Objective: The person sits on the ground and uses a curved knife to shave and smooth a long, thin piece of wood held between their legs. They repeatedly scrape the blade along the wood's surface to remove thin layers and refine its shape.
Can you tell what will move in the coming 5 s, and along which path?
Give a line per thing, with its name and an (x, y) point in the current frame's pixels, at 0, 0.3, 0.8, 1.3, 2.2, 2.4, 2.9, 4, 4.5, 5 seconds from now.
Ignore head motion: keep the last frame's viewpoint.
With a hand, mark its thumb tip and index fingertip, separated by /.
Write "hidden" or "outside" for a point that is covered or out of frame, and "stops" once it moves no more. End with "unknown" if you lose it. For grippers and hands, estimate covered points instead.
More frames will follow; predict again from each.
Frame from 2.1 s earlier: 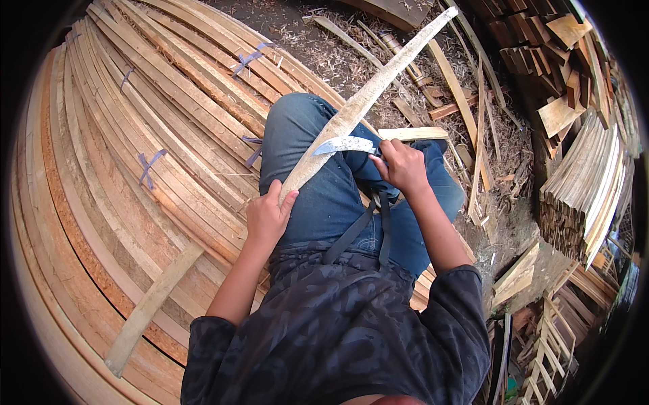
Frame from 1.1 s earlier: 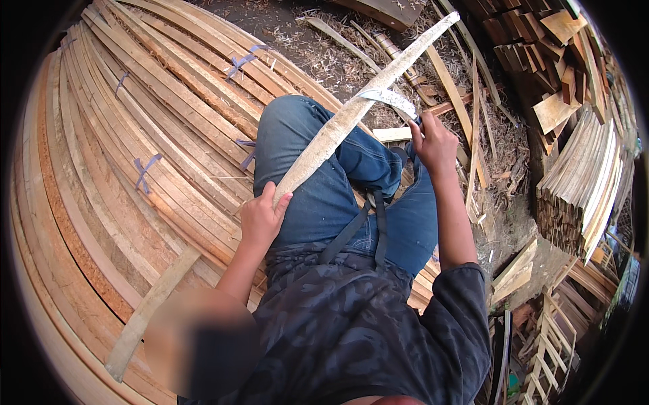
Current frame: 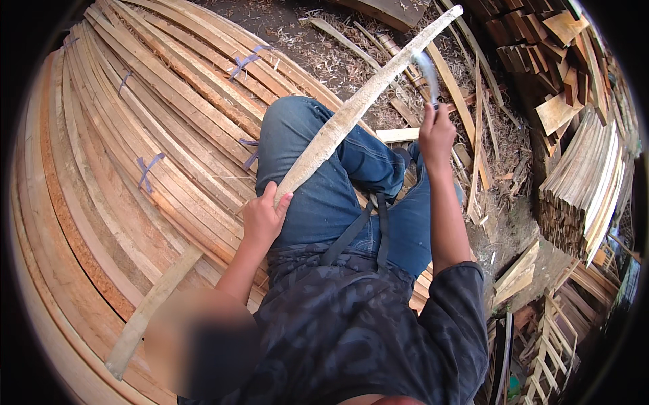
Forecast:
long pale wooden stick: (356, 107) (359, 107) (358, 109) (361, 111) (359, 111) (364, 109) (361, 107) (361, 97) (359, 96) (361, 90)
curved knife: (431, 81) (374, 130) (389, 144) (357, 142) (502, 108) (388, 115) (423, 95) (493, 89) (349, 129) (376, 126)
left hand: (291, 191)/(275, 192) (293, 191)/(275, 192) (287, 187)/(277, 195) (285, 186)/(278, 196) (284, 185)/(278, 195) (284, 184)/(277, 195) (280, 180)/(271, 198) (278, 175)/(263, 197) (278, 172)/(263, 198) (277, 168)/(269, 200)
right hand: (428, 107)/(431, 117) (413, 129)/(421, 130) (385, 164)/(388, 165) (374, 158)/(388, 159) (489, 122)/(485, 132) (427, 125)/(434, 132) (424, 115)/(434, 123) (472, 106)/(468, 117) (377, 131)/(391, 132) (386, 142)/(397, 138)

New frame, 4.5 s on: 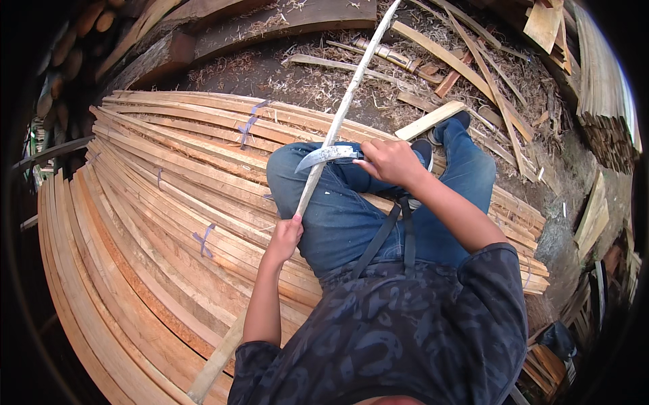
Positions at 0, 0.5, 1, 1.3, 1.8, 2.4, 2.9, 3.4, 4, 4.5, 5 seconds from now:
long pale wooden stick: (340, 116) (339, 111) (337, 109) (338, 106) (338, 114) (355, 124) (358, 124) (376, 126) (381, 117) (382, 122) (378, 129)
curved knife: (340, 153) (365, 136) (379, 124) (371, 90) (390, 61) (425, 35) (438, 63) (386, 130) (371, 143) (480, 90) (378, 149)
left hand: (299, 213)/(296, 238) (297, 209)/(303, 237) (297, 208)/(304, 235) (299, 215)/(308, 239) (302, 220)/(313, 244) (298, 219)/(307, 243) (294, 222)/(296, 249) (302, 220)/(290, 244) (306, 215)/(295, 240) (310, 216)/(299, 241) (313, 213)/(301, 243)
right hand: (365, 142)/(380, 137) (381, 147)/(391, 138) (382, 149)/(392, 144) (382, 113)/(396, 114) (389, 96)/(404, 103) (421, 74)/(434, 89) (435, 97)/(444, 113) (391, 149)/(404, 153) (382, 162)/(394, 171) (465, 117)/(466, 130) (391, 162)/(406, 167)

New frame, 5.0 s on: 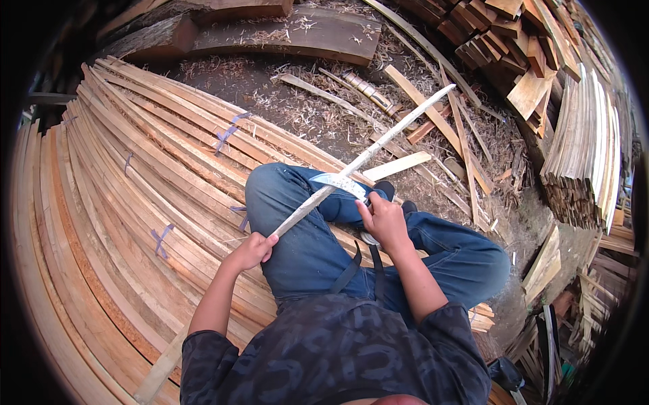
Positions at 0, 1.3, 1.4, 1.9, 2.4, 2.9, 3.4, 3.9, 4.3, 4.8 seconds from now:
curved knife: (350, 186) (429, 150) (431, 149) (380, 165) (378, 165) (369, 179) (385, 168) (367, 169) (352, 185) (387, 161)
right hand: (360, 200)/(372, 206) (413, 173)/(417, 184) (417, 174)/(420, 183) (381, 184)/(389, 187) (376, 188)/(376, 198) (369, 198)/(379, 210) (380, 190)/(386, 201) (369, 197)/(374, 192) (366, 201)/(367, 210) (387, 186)/(393, 182)

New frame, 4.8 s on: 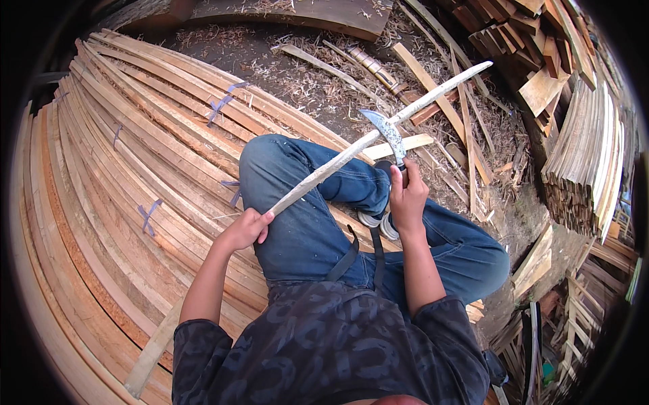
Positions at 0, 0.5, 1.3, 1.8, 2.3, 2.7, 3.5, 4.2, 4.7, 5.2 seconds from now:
curved knife: (394, 140) (446, 135) (394, 137) (388, 137) (378, 158) (378, 152) (418, 137) (481, 154) (367, 162) (345, 192)
left hand: (272, 211)/(257, 240) (270, 212)/(254, 241) (270, 210)/(253, 240) (271, 208)/(254, 238) (270, 208)/(253, 239) (269, 206)/(253, 236) (269, 207)/(252, 237) (268, 205)/(253, 236) (273, 211)/(256, 240) (283, 222)/(261, 235)
right hand: (392, 167)/(399, 163) (404, 155)/(405, 167) (390, 168)/(391, 181) (386, 165)/(385, 180) (399, 169)/(399, 182) (390, 167)/(390, 183) (413, 165)/(412, 178) (449, 157)/(443, 170) (358, 194)/(361, 198) (358, 208)/(365, 208)

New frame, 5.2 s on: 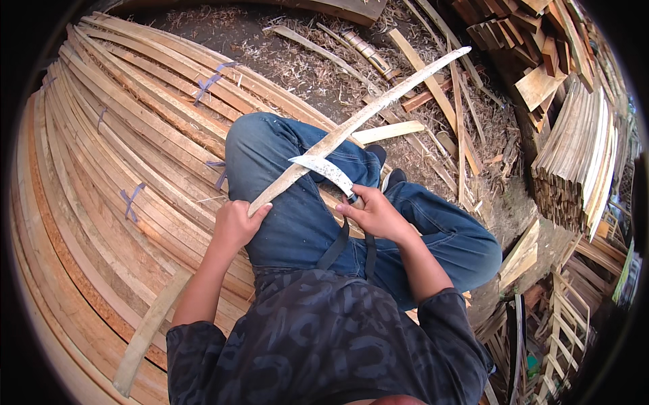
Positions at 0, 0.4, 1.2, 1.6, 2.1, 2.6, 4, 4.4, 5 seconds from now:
long pale wooden stick: (348, 127) (352, 126) (352, 130) (354, 131) (356, 135) (345, 156) (347, 145) (345, 147) (349, 139)
curved knife: (336, 175) (393, 132) (499, 138) (498, 140) (384, 157) (356, 185) (373, 162) (376, 160) (512, 146)
left hand: (270, 205)/(246, 219) (267, 209)/(244, 221) (270, 209)/(245, 221) (270, 209)/(244, 221) (271, 210)/(244, 220) (253, 220)/(225, 223) (262, 213)/(232, 217) stops
right hand: (350, 192)/(356, 192) (381, 168)/(389, 169) (457, 143)/(459, 152) (446, 153)/(452, 159) (397, 179)/(407, 178) (361, 218)/(362, 221) (382, 190)/(379, 198) (383, 186)/(381, 195) (497, 159)/(488, 161)

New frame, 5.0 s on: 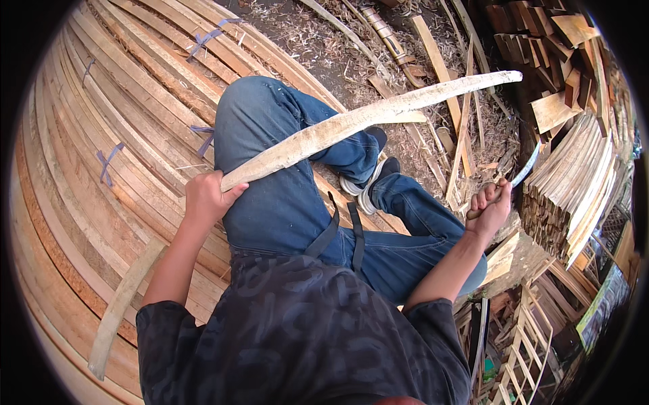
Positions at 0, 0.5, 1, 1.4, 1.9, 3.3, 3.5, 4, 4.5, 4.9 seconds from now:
long pale wooden stick: (354, 120) (357, 119) (356, 116) (343, 108) (344, 102) (340, 98) (343, 93) (335, 81) (343, 85) (464, 186)
curved knife: (523, 171) (520, 166) (533, 172) (377, 135) (398, 107) (369, 105) (399, 89) (334, 127) (368, 147) (474, 219)
left hand: (249, 185)/(217, 188) (251, 182)/(219, 186) (251, 181)/(219, 184) (247, 178)/(220, 190) (249, 183)/(221, 196) (250, 171)/(219, 192) (248, 170)/(219, 196) (228, 153)/(212, 190) (255, 182)/(261, 200) (332, 217)/(305, 242)
right hand: (506, 180)/(496, 178) (509, 177)/(500, 177) (518, 178)/(509, 182) (367, 170)/(383, 164) (406, 136)/(415, 141) (377, 130)/(389, 131) (405, 114)/(415, 119) (337, 155)/(345, 152) (373, 172)/(384, 181) (471, 240)/(476, 253)

